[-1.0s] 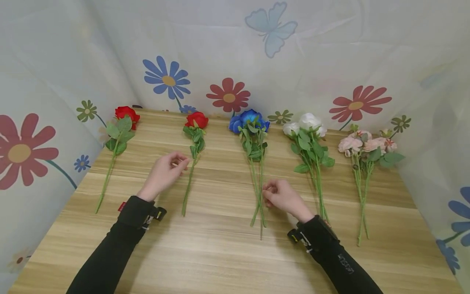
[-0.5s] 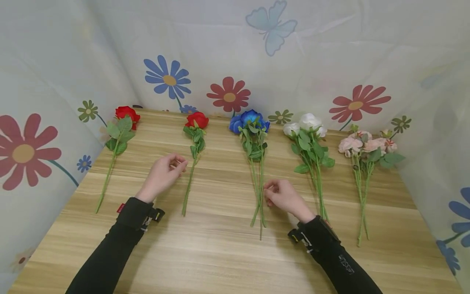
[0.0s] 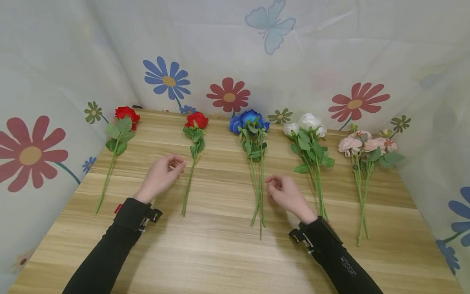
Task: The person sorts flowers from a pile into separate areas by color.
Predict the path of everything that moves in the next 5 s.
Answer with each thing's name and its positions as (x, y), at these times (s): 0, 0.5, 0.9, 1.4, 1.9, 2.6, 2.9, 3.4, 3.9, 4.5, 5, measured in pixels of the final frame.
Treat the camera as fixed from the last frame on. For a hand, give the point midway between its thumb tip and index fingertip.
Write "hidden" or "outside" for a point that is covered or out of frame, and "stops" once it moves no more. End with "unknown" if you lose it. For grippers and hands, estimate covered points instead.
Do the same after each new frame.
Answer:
red rose with broad leaves: (117, 145) (117, 145) (117, 145) (117, 145) (117, 145) (118, 145) (122, 143) (148, 135) (181, 135) (204, 142) (205, 147)
left hand: (190, 163) (173, 160) (149, 152) (128, 151) (122, 160) (120, 167) (122, 164) (151, 155) (185, 157) (205, 164) (201, 167)
right hand: (270, 184) (270, 179) (266, 175) (242, 166) (225, 170) (228, 172) (230, 173) (235, 173) (237, 174) stops

